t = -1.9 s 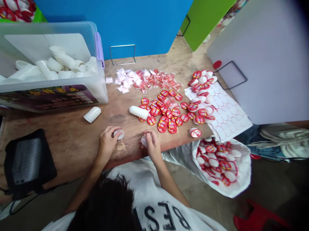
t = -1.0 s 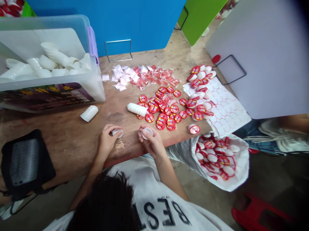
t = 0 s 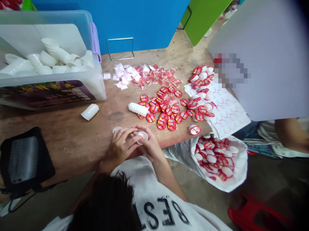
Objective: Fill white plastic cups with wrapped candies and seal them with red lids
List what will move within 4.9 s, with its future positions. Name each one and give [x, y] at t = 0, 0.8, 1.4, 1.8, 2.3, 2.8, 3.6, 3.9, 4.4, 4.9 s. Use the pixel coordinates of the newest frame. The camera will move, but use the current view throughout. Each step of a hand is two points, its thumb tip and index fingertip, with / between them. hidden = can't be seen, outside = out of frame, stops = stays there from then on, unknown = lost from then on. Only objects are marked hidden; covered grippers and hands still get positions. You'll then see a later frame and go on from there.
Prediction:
white plastic cup: [141, 137] [122, 133] [126, 136] [123, 139] [120, 139] [124, 139] [130, 144] [129, 143] [130, 144] [133, 145]
red wrapped candy: hidden hidden [127, 135] [124, 137] [120, 138] hidden hidden hidden hidden hidden
red printed lid: hidden hidden hidden hidden [161, 122] [127, 139] [133, 141] [132, 142] [134, 144] [139, 144]
left hand: [137, 142]/[141, 137] [122, 141]/[119, 131] [130, 143]/[124, 132] [125, 141]/[122, 134] [120, 139]/[117, 134] [127, 142]/[125, 135] [134, 149]/[133, 135] [133, 147]/[132, 134] [136, 149]/[136, 135] [140, 148]/[138, 135]
right hand: [138, 137]/[139, 127] [151, 96]/[155, 96] [129, 134]/[126, 135] [128, 139]/[126, 140] [161, 124]/[162, 117] [128, 150]/[121, 134] [132, 149]/[131, 135] [134, 152]/[131, 137] [137, 153]/[135, 138] [142, 153]/[139, 139]

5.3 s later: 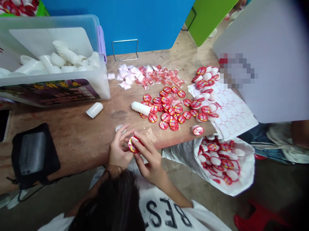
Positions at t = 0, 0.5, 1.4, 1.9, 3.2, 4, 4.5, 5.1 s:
white plastic cup: [132, 146] [133, 142] [138, 145] [139, 145] [143, 151] [143, 145] [224, 108] hidden
red printed lid: [133, 145] [135, 141] [139, 139] [137, 139] [144, 145] [143, 140] hidden hidden
left hand: [139, 149]/[130, 126] [138, 151]/[136, 131] [132, 141]/[130, 134] [136, 139]/[135, 133] [144, 147]/[137, 135] [142, 140]/[140, 133] [125, 130]/[121, 119] [125, 129]/[120, 121]
right hand: [137, 155]/[132, 140] [134, 153]/[134, 135] [134, 151]/[136, 139] [134, 151]/[133, 141] [137, 157]/[140, 149] [137, 153]/[137, 141] [225, 105]/[223, 102] [196, 97]/[194, 94]

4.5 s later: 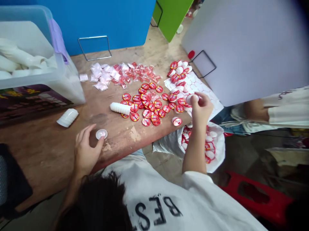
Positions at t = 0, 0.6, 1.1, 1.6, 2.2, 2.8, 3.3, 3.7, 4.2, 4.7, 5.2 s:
white plastic cup: [101, 134] [97, 133] [101, 137] [108, 137] [112, 136] [111, 140] [112, 144] [107, 141] [106, 139] [108, 138] [110, 141]
red wrapped candy: hidden hidden [149, 93] [107, 135] [112, 137] [110, 139] [111, 142] [106, 140] [105, 139] [107, 138] hidden
red printed lid: hidden hidden hidden hidden [131, 117] [134, 118] [129, 123] [129, 124] [129, 125] [107, 141] [112, 139]
left hand: [104, 136]/[97, 125] [104, 135]/[98, 128] [107, 142]/[102, 131] [115, 142]/[110, 128] [115, 143]/[110, 126] [115, 139]/[108, 127] [117, 142]/[116, 131] [112, 140]/[111, 132] [111, 143]/[107, 129] [109, 141]/[107, 129] [112, 145]/[111, 132]
right hand: [193, 97]/[192, 94] [171, 92]/[168, 89] [152, 92]/[150, 90] [116, 136]/[109, 134] [119, 144]/[113, 143] [131, 122]/[134, 114] [127, 128]/[126, 127] [122, 131]/[122, 122] [128, 127]/[127, 119] [113, 148]/[111, 135] [117, 147]/[111, 137]

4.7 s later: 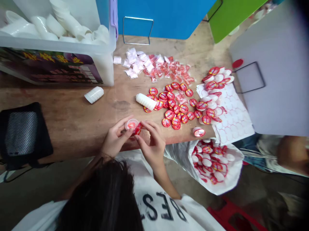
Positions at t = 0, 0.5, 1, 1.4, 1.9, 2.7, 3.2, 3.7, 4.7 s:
white plastic cup: [132, 125] [138, 129] [140, 132] [142, 132] [147, 134] [204, 138] hidden hidden hidden
red printed lid: [138, 128] [144, 128] [144, 130] [144, 127] [148, 130] [206, 139] hidden hidden hidden
stack of white plastic cups: [146, 101] [146, 101] [146, 101] [146, 101] [146, 101] [146, 101] [146, 101] [146, 105] [133, 131]
left hand: [136, 128]/[132, 116] [142, 133]/[136, 121] [141, 132]/[138, 127] [142, 132]/[139, 131] [149, 136]/[147, 122] [132, 121]/[133, 119] [138, 110]/[141, 101] [149, 111]/[151, 101] [140, 133]/[138, 124]
right hand: [137, 136]/[141, 123] [142, 137]/[142, 125] [136, 138]/[141, 129] [140, 137]/[140, 126] [151, 136]/[146, 129] [220, 120]/[209, 135] [240, 114]/[241, 117] unknown

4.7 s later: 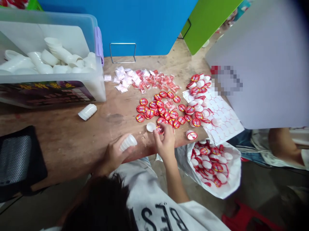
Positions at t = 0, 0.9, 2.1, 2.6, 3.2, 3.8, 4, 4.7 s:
stack of white plastic cups: [127, 143] [122, 145] [130, 157] [135, 158] [130, 154] [134, 153] [118, 148] [125, 151]
white plastic cup: hidden hidden hidden hidden hidden [139, 151] [136, 147] [135, 144]
left hand: [133, 145]/[131, 136] [128, 148]/[126, 138] [134, 153]/[138, 155] [143, 164]/[142, 150] [137, 156]/[135, 144] [136, 157]/[138, 143] [127, 150]/[124, 136] [130, 157]/[129, 146]
right hand: [151, 131]/[154, 124] [139, 137]/[137, 127] [149, 143]/[153, 135] [142, 157]/[141, 153] [160, 140]/[162, 129] [136, 156]/[136, 146] [137, 152]/[134, 142] [129, 158]/[131, 147]

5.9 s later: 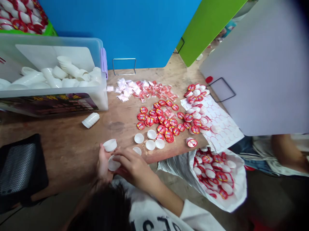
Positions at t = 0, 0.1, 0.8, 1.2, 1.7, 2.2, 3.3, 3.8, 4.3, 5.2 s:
white plastic cup: [114, 163] [110, 161] [98, 160] [105, 157] [115, 168] [121, 177] [120, 177] [120, 175] hidden hidden
white plastic cup: [110, 145] [104, 143] [98, 142] [105, 141] [114, 152] [123, 160] [122, 161] [120, 159] [128, 160] [133, 161]
red and white wrapped candy: hidden hidden hidden [125, 116] [117, 153] [125, 164] [121, 163] [121, 162] hidden hidden
red printed lid: hidden hidden hidden hidden [140, 126] [140, 126] [141, 126] [138, 144] [133, 164] [136, 163]
left hand: [103, 142]/[116, 142] [98, 144]/[112, 144] [93, 144]/[99, 137] [100, 138]/[105, 135] [117, 152]/[118, 147] [125, 156]/[127, 154] [122, 156]/[126, 157] [119, 154]/[125, 156] [127, 159]/[130, 153] [131, 165]/[135, 152]
right hand: [114, 170]/[110, 159] [110, 171]/[106, 161] [138, 92]/[138, 94] [123, 120]/[123, 117] [118, 155]/[119, 156] [141, 139]/[139, 137] [142, 127]/[140, 122] [138, 150]/[135, 139] [132, 172]/[134, 158] [135, 171]/[139, 156]

